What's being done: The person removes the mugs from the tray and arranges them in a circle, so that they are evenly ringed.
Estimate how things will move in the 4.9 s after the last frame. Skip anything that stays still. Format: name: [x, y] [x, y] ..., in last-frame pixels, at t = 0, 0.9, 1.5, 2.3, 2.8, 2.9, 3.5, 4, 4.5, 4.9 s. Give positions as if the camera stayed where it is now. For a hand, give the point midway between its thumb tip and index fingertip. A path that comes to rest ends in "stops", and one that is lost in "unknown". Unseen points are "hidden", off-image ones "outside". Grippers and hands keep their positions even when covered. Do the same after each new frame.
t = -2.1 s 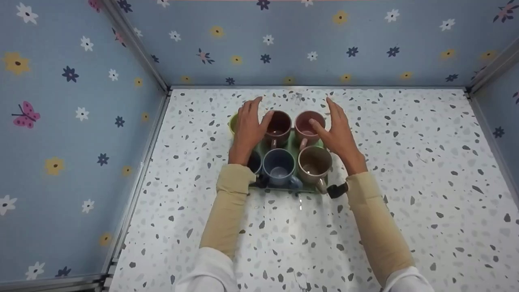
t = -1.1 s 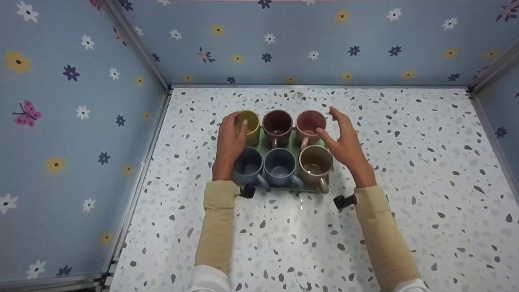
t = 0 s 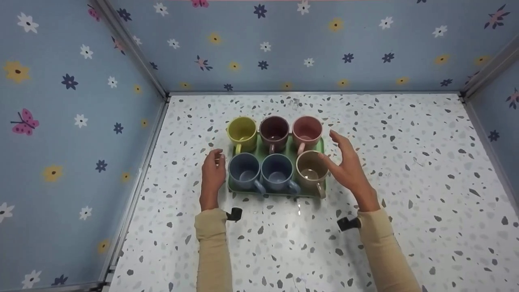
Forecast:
beige mug: [311, 169] [311, 169] [312, 169] [312, 169] [316, 164] [318, 163] [326, 156] [340, 149] [353, 144] [365, 141]
left hand: [217, 149] [223, 167] stops
right hand: [320, 139] [311, 158] [308, 162] [307, 162] [311, 158] [312, 157] [322, 148] [337, 139] [350, 135] [363, 131]

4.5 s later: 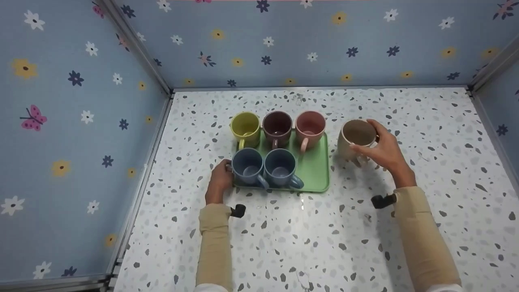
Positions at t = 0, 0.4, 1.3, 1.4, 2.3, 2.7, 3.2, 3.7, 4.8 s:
beige mug: [357, 139] [368, 135] [386, 134] [387, 134] [394, 134] stops
right hand: [354, 129] [366, 126] [385, 123] [386, 123] [394, 123] [393, 123] [394, 125] [393, 125] [366, 109]

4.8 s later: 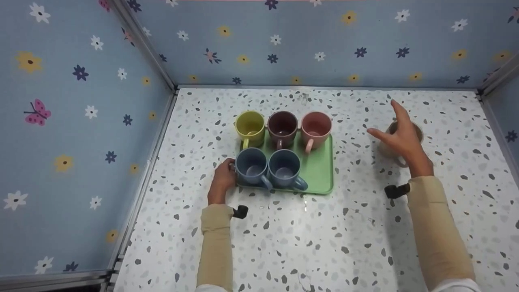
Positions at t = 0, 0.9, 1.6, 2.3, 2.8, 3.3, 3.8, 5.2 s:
pink mug: [315, 128] [315, 128] [315, 128] [316, 129] [318, 129] [328, 129] [337, 132] [366, 150]
right hand: [374, 112] [334, 116] [317, 122] [311, 121] [311, 122] [322, 121] [332, 124] [360, 143]

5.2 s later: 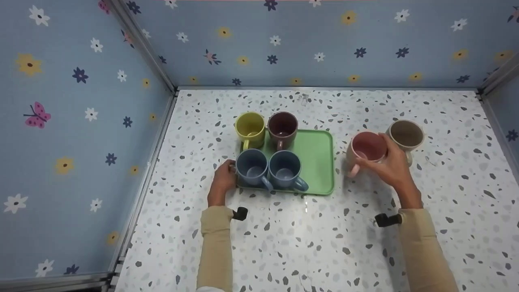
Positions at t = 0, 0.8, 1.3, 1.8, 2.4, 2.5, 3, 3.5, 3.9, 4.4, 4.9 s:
pink mug: [367, 151] [383, 159] [388, 161] [391, 161] [396, 163] [397, 163] [406, 166] [413, 168] [416, 168] [419, 169] [421, 170]
right hand: [360, 143] [374, 152] [379, 155] [383, 156] [388, 156] [389, 157] [399, 159] [409, 160] [413, 161] [418, 162] [420, 161]

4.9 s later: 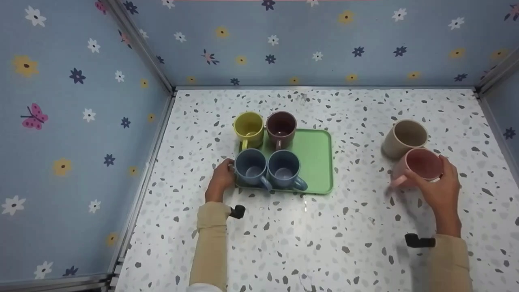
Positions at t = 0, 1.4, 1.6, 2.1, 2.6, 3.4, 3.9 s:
right hand: [418, 160] [394, 139] [385, 137] [362, 134] [338, 139] [305, 155] [288, 161]

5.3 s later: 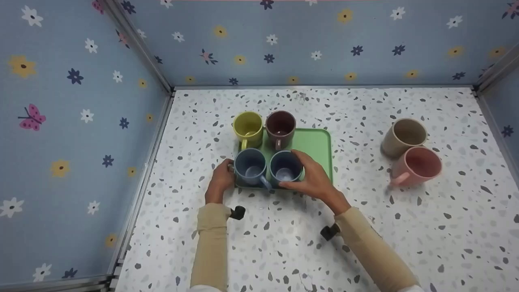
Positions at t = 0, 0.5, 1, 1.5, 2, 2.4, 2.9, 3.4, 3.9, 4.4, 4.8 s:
blue mug: [286, 169] [302, 163] [326, 158] [349, 159] [365, 162] [370, 164] [372, 165] [377, 167] [381, 170] stops
right hand: [280, 163] [297, 156] [322, 152] [344, 151] [360, 153] [366, 157] [368, 159] [374, 160] [377, 163] [379, 165] [381, 166]

